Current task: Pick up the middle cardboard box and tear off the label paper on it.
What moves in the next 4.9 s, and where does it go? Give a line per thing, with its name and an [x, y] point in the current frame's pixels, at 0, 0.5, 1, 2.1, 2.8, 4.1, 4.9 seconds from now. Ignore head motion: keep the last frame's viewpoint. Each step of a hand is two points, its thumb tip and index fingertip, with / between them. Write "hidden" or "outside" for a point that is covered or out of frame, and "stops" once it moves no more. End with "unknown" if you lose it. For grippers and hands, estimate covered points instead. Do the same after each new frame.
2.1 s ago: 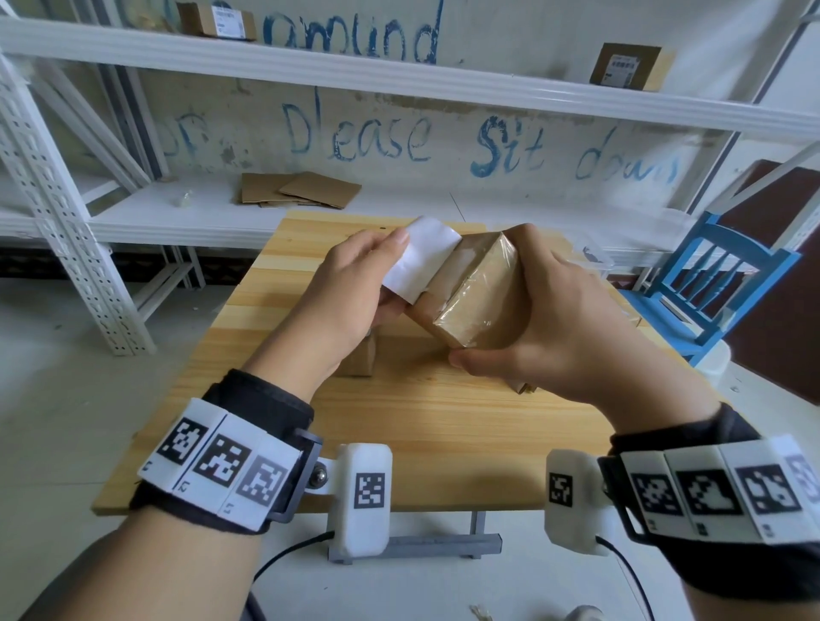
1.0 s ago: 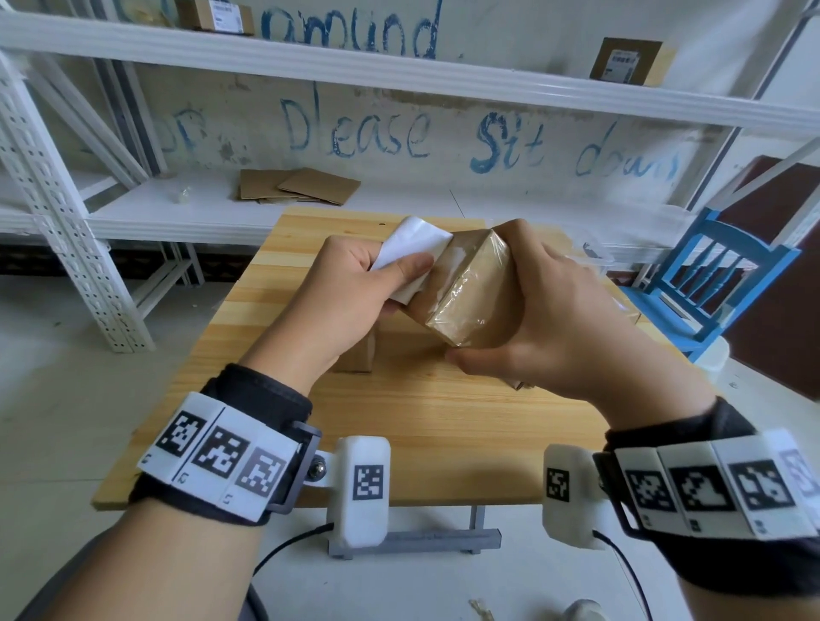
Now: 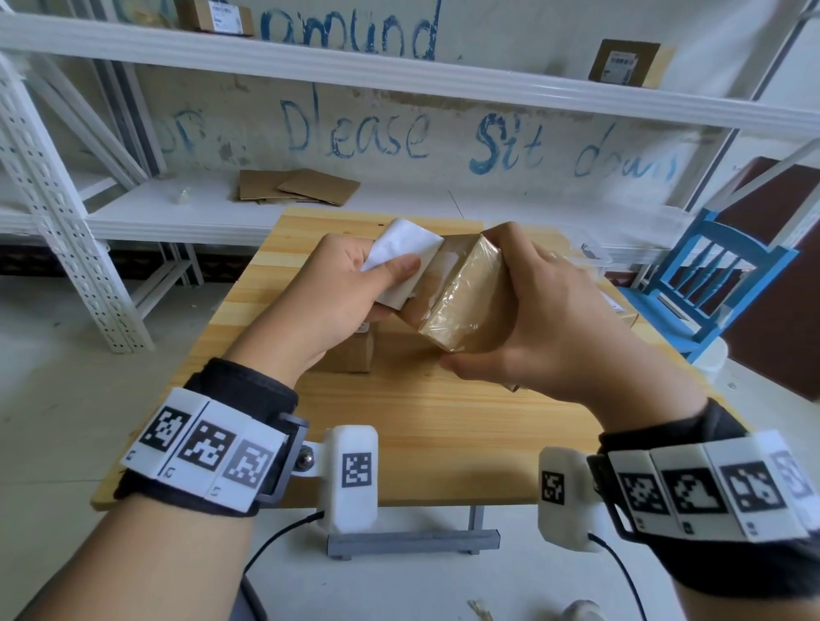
left hand: [417, 255]/[413, 280] [414, 253]/[408, 277] [411, 252]/[412, 273] [404, 250]/[409, 268] stops

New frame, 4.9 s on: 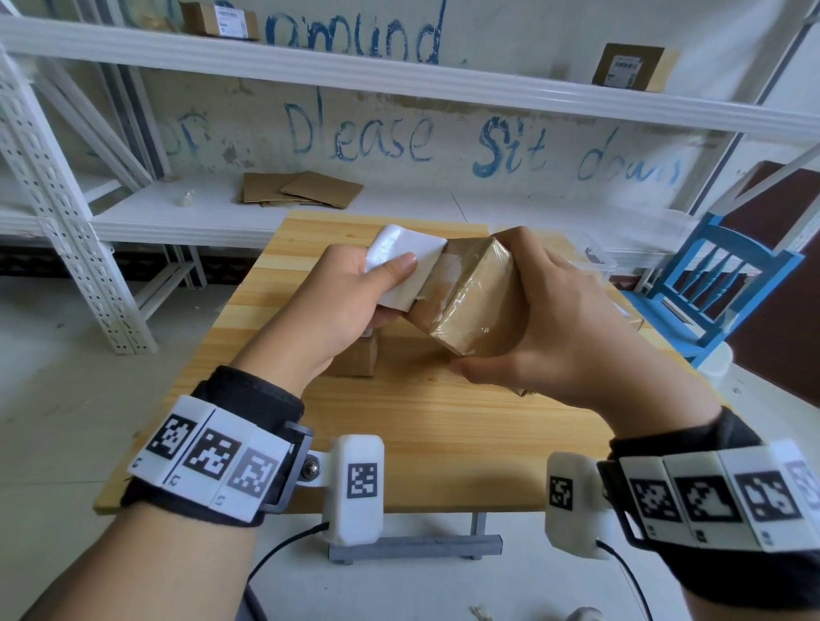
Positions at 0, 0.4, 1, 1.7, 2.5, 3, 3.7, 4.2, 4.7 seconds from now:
taped brown cardboard box: [469, 297] [479, 303] stops
left hand: [406, 253]/[414, 275] [413, 257]/[410, 288] [432, 251]/[384, 293] [428, 254]/[370, 295] [432, 248]/[401, 301] [414, 262]/[395, 307] [417, 258]/[419, 286] [415, 259]/[419, 286] [409, 254]/[403, 289]
right hand: [454, 375]/[483, 268] [467, 381]/[486, 270] [477, 385]/[491, 270] [482, 389]/[495, 268] stops

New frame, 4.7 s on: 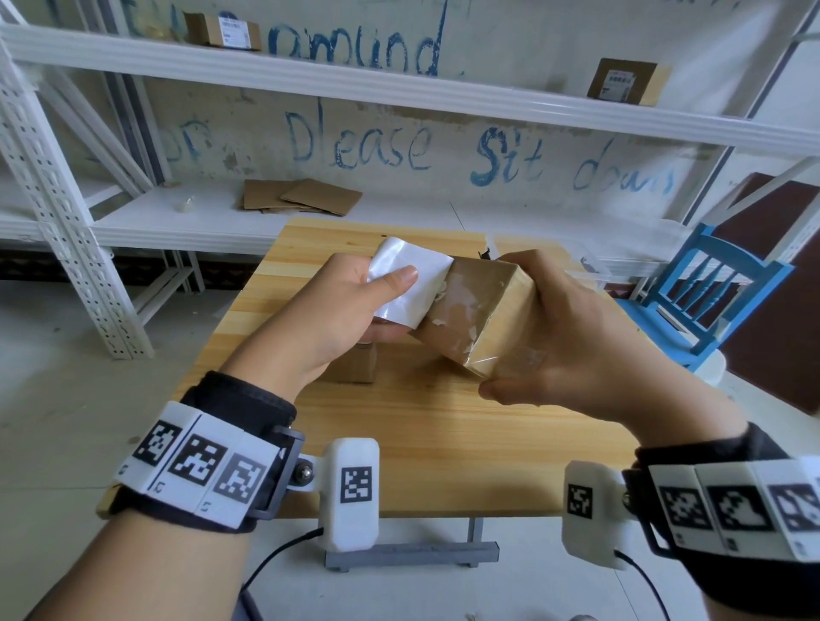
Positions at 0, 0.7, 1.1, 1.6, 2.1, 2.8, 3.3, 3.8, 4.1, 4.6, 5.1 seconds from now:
white label paper: [410, 279] [415, 277] [418, 275] [416, 275] [412, 269] [422, 273] [441, 280] [452, 277] [448, 279] stops
left hand: [409, 263]/[403, 298] [423, 266]/[418, 300] [436, 265]/[416, 290] [450, 315]/[422, 303] [431, 307]/[421, 294] [444, 324]/[437, 286] [445, 346]/[447, 320] [421, 291]/[440, 281] [420, 286]/[431, 286] [417, 286]/[421, 302] [412, 286]/[408, 309]

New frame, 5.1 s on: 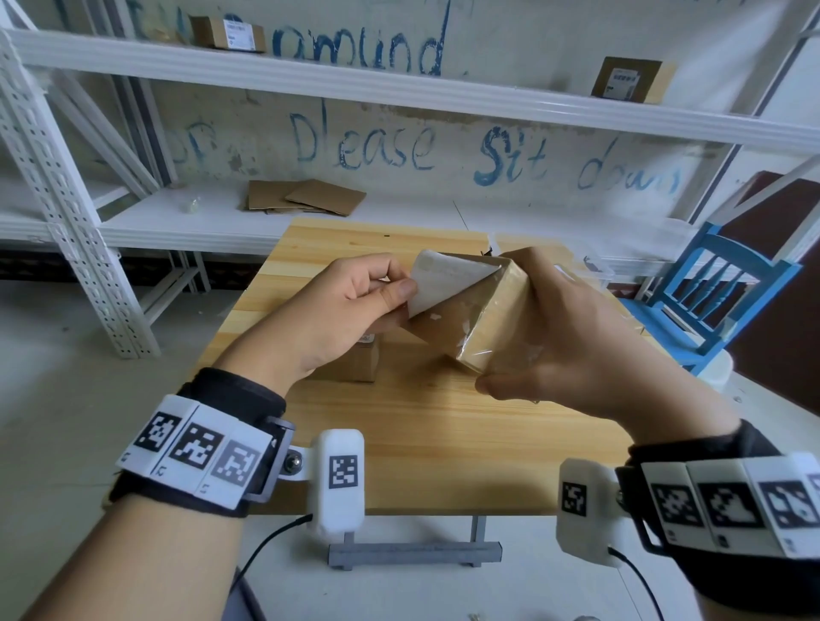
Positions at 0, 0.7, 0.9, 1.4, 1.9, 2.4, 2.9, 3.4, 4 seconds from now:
white label paper: [446, 278] [441, 275] [442, 275] [439, 277] [449, 272] [439, 265] [430, 270] stops
left hand: [413, 285]/[409, 308] [406, 285]/[413, 302] [407, 283]/[414, 301] [406, 280]/[410, 298] [400, 252]/[428, 275] [437, 278]/[402, 294] [418, 290]/[400, 300] [414, 284]/[392, 294] [409, 277]/[380, 293]

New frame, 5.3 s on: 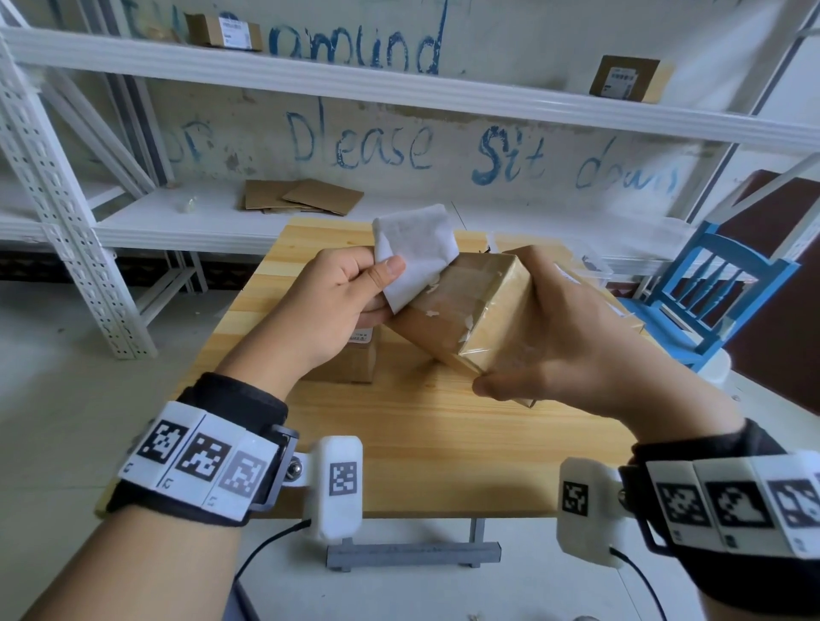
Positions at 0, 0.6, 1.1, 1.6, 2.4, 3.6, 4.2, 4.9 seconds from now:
white label paper: [415, 252] [414, 253] [407, 251] [404, 251] [418, 252] [415, 261] [414, 269] [410, 266]
left hand: [392, 261]/[402, 283] [394, 262]/[405, 289] [385, 256]/[403, 277] [384, 257]/[404, 273] [416, 295]/[423, 283] [394, 271]/[408, 278] [405, 269]/[393, 296] [402, 268]/[395, 305]

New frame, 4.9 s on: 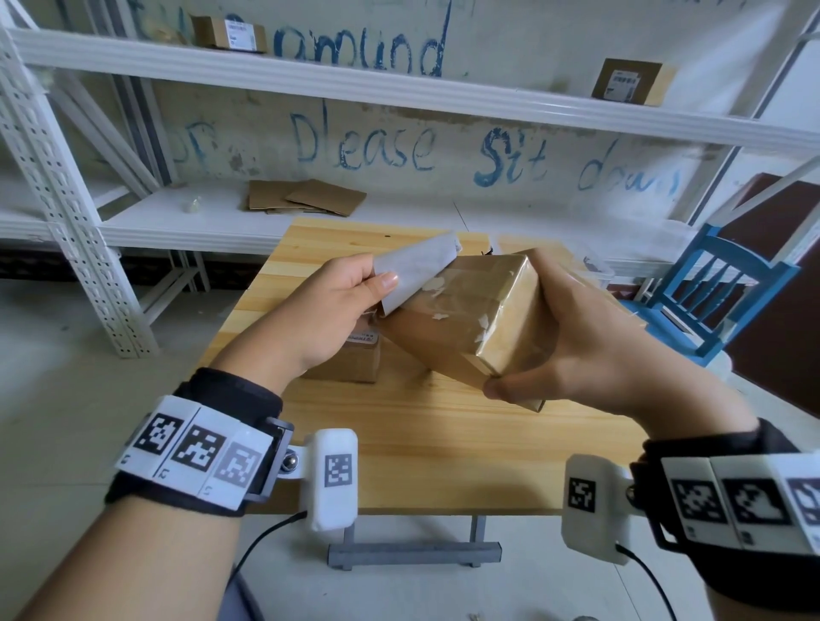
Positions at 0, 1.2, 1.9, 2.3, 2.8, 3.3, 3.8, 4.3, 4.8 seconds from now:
left hand: [406, 269]/[399, 305] [384, 274]/[407, 286] [380, 272]/[403, 279] [381, 270]/[406, 274] [407, 288]/[408, 302] [402, 283]/[407, 285] [401, 284]/[401, 286] [401, 283]/[373, 300] [393, 283]/[367, 307]
right hand: [484, 397]/[495, 289] [488, 390]/[501, 294] [490, 393]/[502, 294] [489, 388]/[505, 295] [488, 395]/[501, 287] [486, 390]/[499, 289] [491, 394]/[500, 286] [504, 390]/[510, 297] [504, 391]/[504, 293]

